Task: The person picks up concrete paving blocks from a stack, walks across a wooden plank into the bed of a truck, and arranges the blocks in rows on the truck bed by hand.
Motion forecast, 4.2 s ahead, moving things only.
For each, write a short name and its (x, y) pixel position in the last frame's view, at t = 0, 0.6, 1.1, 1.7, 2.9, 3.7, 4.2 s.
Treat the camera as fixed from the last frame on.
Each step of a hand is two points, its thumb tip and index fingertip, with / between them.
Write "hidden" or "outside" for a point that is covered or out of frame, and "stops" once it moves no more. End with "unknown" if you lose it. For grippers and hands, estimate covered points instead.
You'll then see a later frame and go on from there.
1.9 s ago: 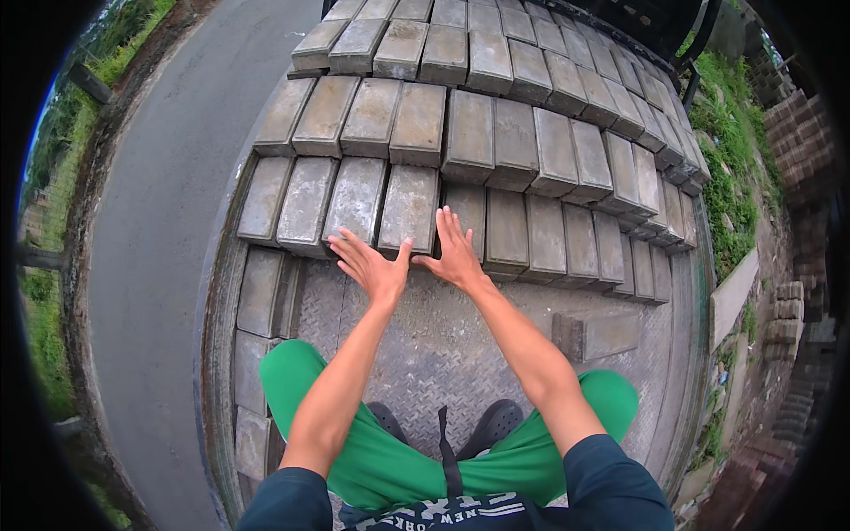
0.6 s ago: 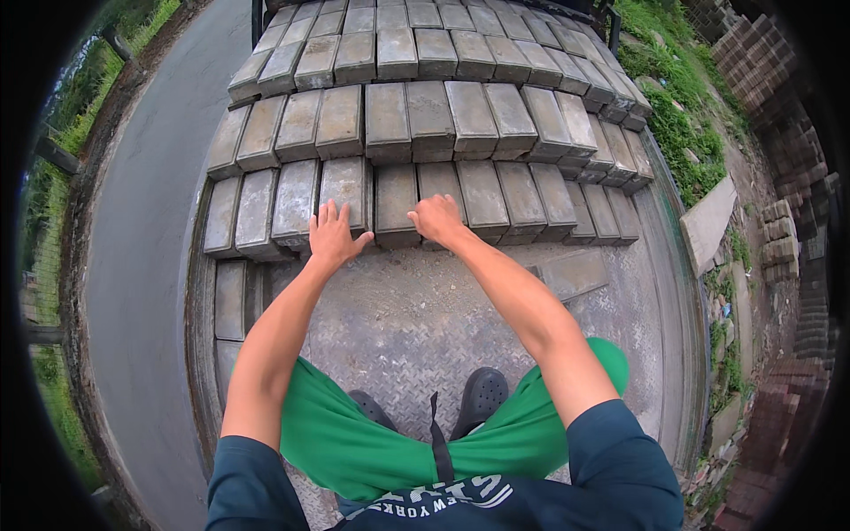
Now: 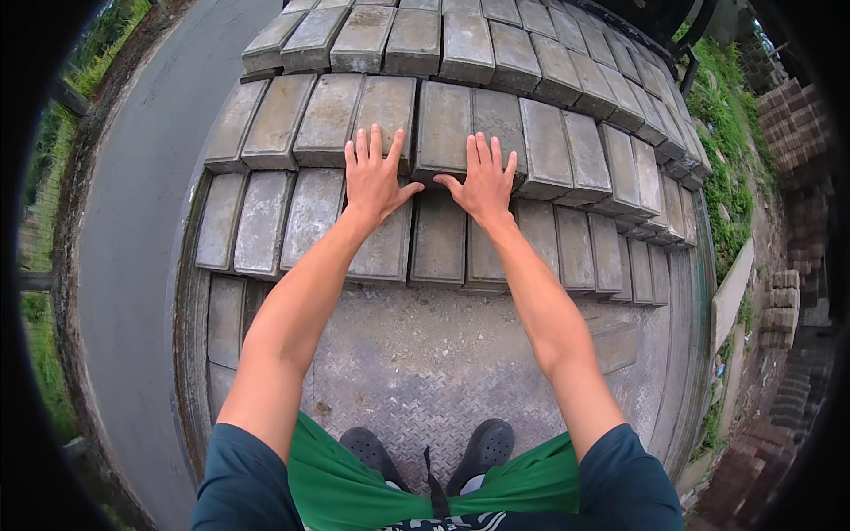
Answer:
gray concrete paving block: (614, 348) (614, 348) (614, 348) (614, 348) (612, 357) (452, 337) (431, 238)
left hand: (418, 182)/(402, 130) (390, 171)/(388, 130) (387, 170)/(389, 126) (393, 259)/(391, 236) (606, 363)/(564, 352) (455, 341)/(438, 333) (423, 265)/(412, 273)
right hand: (440, 180)/(476, 138) (452, 176)/(472, 137) (490, 176)/(497, 144) (639, 292)/(642, 295) (635, 319)/(618, 328) (464, 313)/(476, 284) (433, 285)/(468, 237)

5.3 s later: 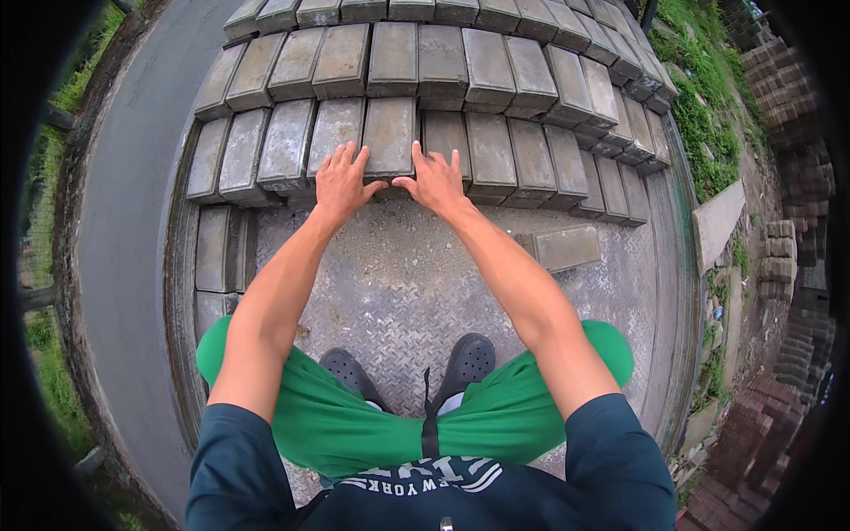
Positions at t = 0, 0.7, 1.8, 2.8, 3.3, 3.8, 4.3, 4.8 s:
gray concrete paving block: (567, 248) (567, 248) (567, 248) (561, 249) (557, 256) (515, 294) (464, 219) (453, 151)
left hand: (381, 186)/(364, 151) (333, 202)/(320, 189) (318, 168)/(308, 159) (547, 243)/(510, 226) (543, 252)/(509, 259) (501, 292)/(482, 296) (462, 229)/(460, 236) (442, 184)/(426, 195)
right hand: (395, 184)/(419, 142) (409, 185)/(402, 144) (565, 218)/(575, 199) (570, 225)/(583, 221) (576, 227)/(583, 246) (543, 260)/(540, 274) (492, 172)/(503, 171) (451, 210)/(477, 156)

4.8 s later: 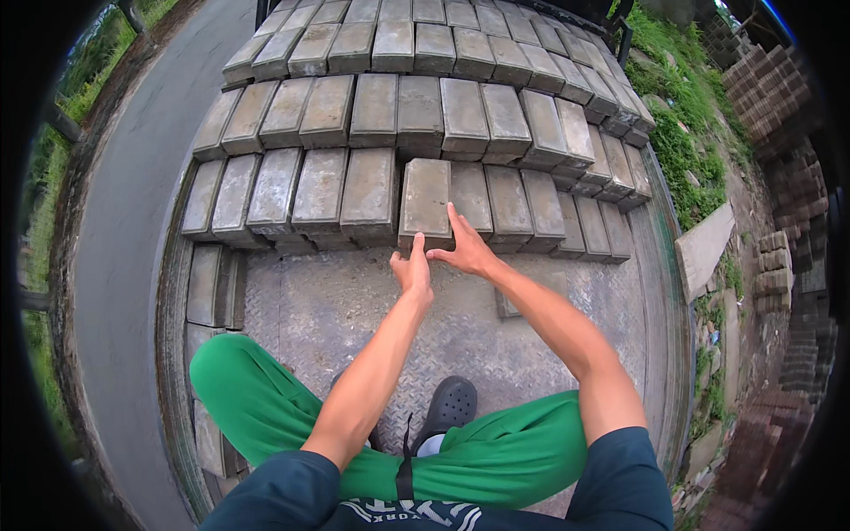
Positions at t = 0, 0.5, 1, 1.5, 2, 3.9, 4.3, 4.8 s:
gray concrete paving block: (511, 301) (511, 301) (511, 301) (511, 301) (527, 293) (507, 365) (506, 225) (479, 200)
left hand: (418, 232)/(406, 243) (408, 246)/(379, 190) (410, 235)/(390, 183) (404, 240)/(388, 184) (420, 203)/(404, 173) (528, 343)/(539, 356) (503, 245)/(513, 255) (478, 246)/(445, 213)
right hand: (428, 257)/(454, 204) (427, 248)/(453, 190) (425, 241)/(448, 186) (433, 245)/(448, 190) (536, 283)/(553, 270) (515, 366)/(539, 368) (511, 251)/(543, 255) (471, 248)/(497, 208)

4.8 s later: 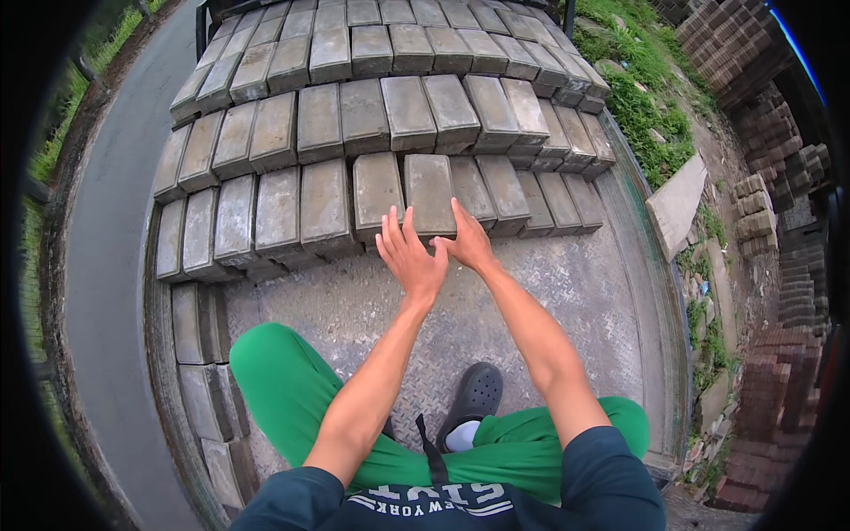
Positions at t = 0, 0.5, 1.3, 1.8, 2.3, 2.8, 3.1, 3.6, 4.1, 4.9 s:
gray concrete paving block: (429, 195) (423, 182) (421, 185) (422, 178) stops
left hand: (439, 240)/(399, 213) (412, 234)/(394, 195) (412, 232)/(391, 184) (406, 239)/(392, 195) (404, 233)/(385, 191) (371, 227)/(351, 188) (356, 189)/(334, 157) (341, 123)/(331, 120) (355, 156)/(340, 141) (368, 206)/(353, 191)
right hand: (434, 242)/(454, 198) (433, 233)/(447, 185) (427, 228)/(444, 185) (446, 142)/(461, 111) (439, 150)/(460, 128) (409, 205)/(418, 182) (400, 210)/(414, 181) (404, 210)/(416, 187) (401, 208)/(413, 184) (406, 204)/(420, 181)

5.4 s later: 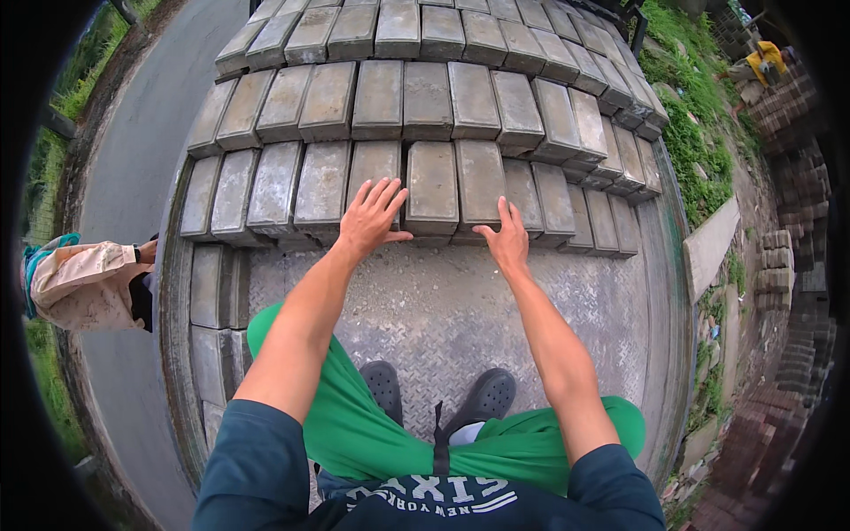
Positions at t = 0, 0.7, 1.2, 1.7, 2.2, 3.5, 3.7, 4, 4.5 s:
left hand: (408, 237)/(402, 188) (427, 217)/(400, 202) (481, 208)/(500, 222) (209, 234)/(252, 257) (243, 266)/(262, 272) outside outside unknown
right hand: (477, 228)/(504, 197) (470, 227)/(486, 218) (494, 253)/(496, 241) (545, 302)/(558, 300) (450, 258)/(457, 261) outside/(422, 529) outside unknown

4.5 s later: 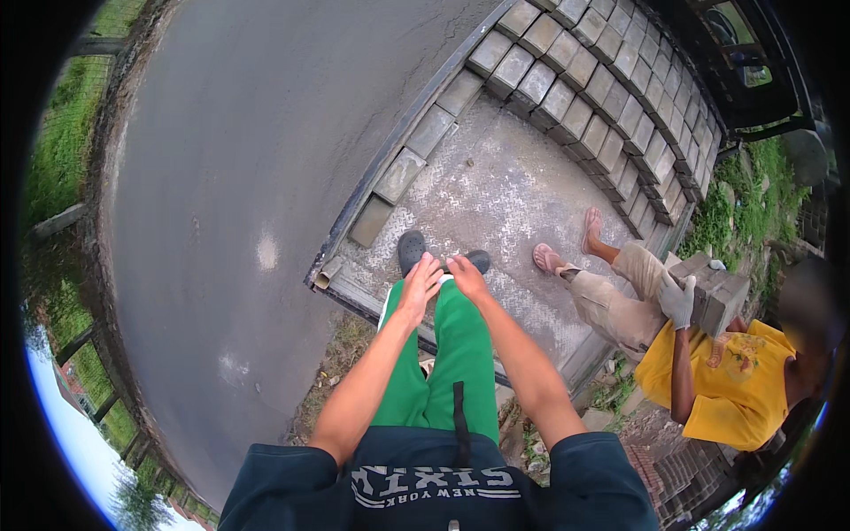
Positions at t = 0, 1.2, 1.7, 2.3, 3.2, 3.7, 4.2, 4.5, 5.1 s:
tan-gray concrete paving block: (371, 222) (374, 223) (370, 227) (398, 247) (461, 93) (455, 92) stops
left hand: (423, 256)/(432, 261) (355, 229)/(349, 235) (360, 240)/(350, 248) (396, 257)/(383, 272) (492, 195)/(478, 187) (478, 185)/(477, 194) (457, 169)/(456, 187) (493, 174)/(483, 176) (570, 152)/(543, 153)
right hand: (451, 259)/(455, 257) (387, 216)/(394, 221) (381, 222)/(389, 227) (405, 251)/(400, 265) (463, 105)/(474, 106) (454, 107)/(466, 106) (498, 167)/(495, 178) (551, 220)/(553, 229) (596, 171)/(586, 181)

